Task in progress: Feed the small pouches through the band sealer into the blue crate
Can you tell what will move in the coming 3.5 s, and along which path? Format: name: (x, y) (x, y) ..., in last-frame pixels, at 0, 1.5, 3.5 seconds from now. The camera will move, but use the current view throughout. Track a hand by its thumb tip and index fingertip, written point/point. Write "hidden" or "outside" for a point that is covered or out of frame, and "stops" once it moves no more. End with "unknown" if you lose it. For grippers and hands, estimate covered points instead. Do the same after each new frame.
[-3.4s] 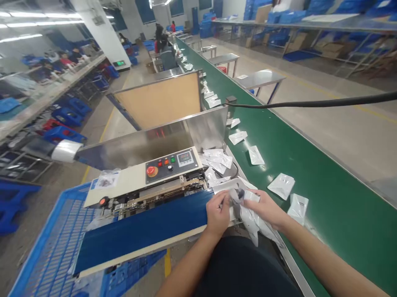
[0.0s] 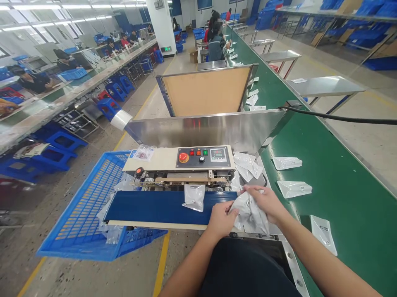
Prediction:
small white pouch: (242, 205) (204, 196) hidden
left hand: (242, 209)/(242, 205) (224, 208)/(223, 203) (334, 257)/(313, 244)
right hand: (245, 185)/(245, 189) (242, 188)/(242, 192) outside

